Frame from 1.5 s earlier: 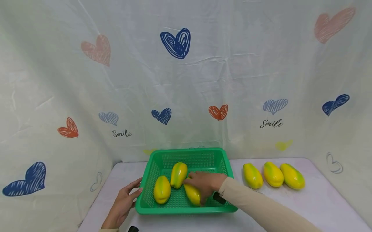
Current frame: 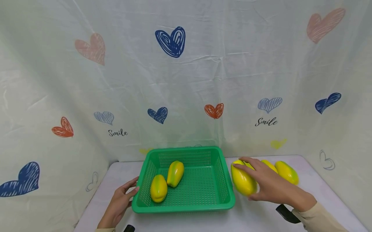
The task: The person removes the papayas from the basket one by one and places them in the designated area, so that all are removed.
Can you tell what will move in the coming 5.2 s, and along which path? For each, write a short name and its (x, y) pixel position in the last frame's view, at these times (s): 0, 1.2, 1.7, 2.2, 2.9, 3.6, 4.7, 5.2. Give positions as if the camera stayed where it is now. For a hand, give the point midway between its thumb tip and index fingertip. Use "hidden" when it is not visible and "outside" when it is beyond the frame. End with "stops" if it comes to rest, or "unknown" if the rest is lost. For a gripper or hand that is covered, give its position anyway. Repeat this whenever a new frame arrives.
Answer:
yellow-green papaya: (244, 179) (257, 198) (258, 200) (258, 201) (256, 198) (255, 197) (252, 193) (252, 193)
right hand: (239, 183) (253, 202) (254, 207) (254, 208) (252, 205) (251, 203) (223, 181) (205, 179)

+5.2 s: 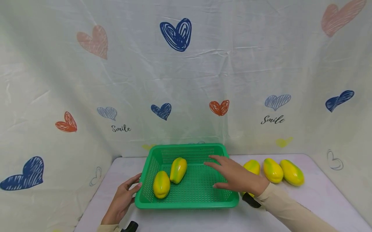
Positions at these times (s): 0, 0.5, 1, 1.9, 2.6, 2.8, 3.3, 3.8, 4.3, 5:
yellow-green papaya: (178, 170) (178, 170) (178, 170) (177, 170) (179, 173) (179, 174) (182, 176) (186, 179) (190, 182) (194, 184)
right hand: (208, 177) (191, 175) (183, 173) (172, 174) (173, 175) (174, 177) (177, 180) (181, 184) (186, 187) (189, 189)

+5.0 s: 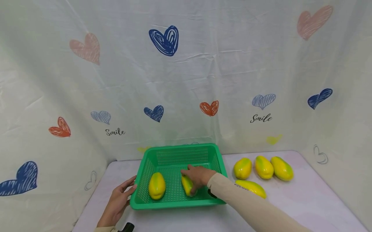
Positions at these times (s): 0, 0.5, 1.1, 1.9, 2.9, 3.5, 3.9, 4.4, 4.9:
yellow-green papaya: (188, 184) (194, 184) (201, 165) (241, 166) (274, 186) (274, 193) (274, 197) (275, 195) (273, 193)
right hand: (184, 188) (189, 189) (197, 169) (240, 170) (273, 192) (273, 200) (272, 204) (275, 201) (272, 200)

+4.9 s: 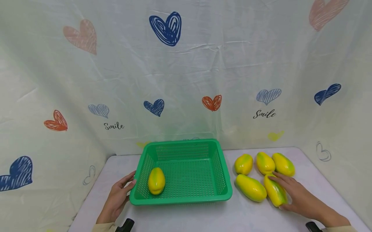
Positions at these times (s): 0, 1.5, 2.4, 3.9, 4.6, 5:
right hand: (274, 197) (270, 193) (219, 179) (160, 179) (153, 185) (150, 189)

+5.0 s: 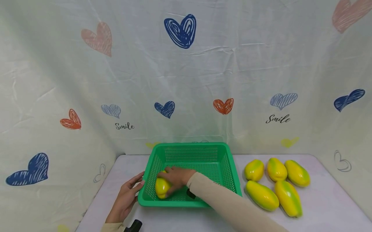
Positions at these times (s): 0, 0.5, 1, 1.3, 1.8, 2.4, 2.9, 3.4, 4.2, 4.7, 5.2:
yellow-green papaya: (163, 184) (164, 188) (176, 180) (185, 175) (202, 172) (223, 171) (241, 174) (256, 177) (288, 183) (307, 189) (316, 194)
right hand: (158, 190) (159, 195) (171, 187) (180, 180) (197, 178) (219, 177) (238, 178) (254, 181) (286, 190) (305, 196) (315, 201)

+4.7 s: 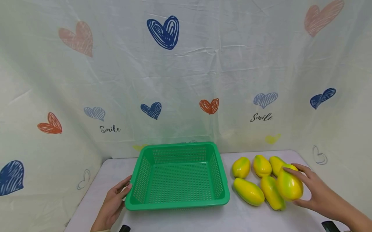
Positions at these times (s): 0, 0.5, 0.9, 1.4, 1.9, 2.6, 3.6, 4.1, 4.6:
yellow-green papaya: (289, 183) (298, 188) (299, 191) (294, 194) (292, 193) (292, 193) (292, 187) stops
right hand: (288, 189) (296, 194) (297, 198) (293, 200) (292, 199) (291, 198) (294, 198) stops

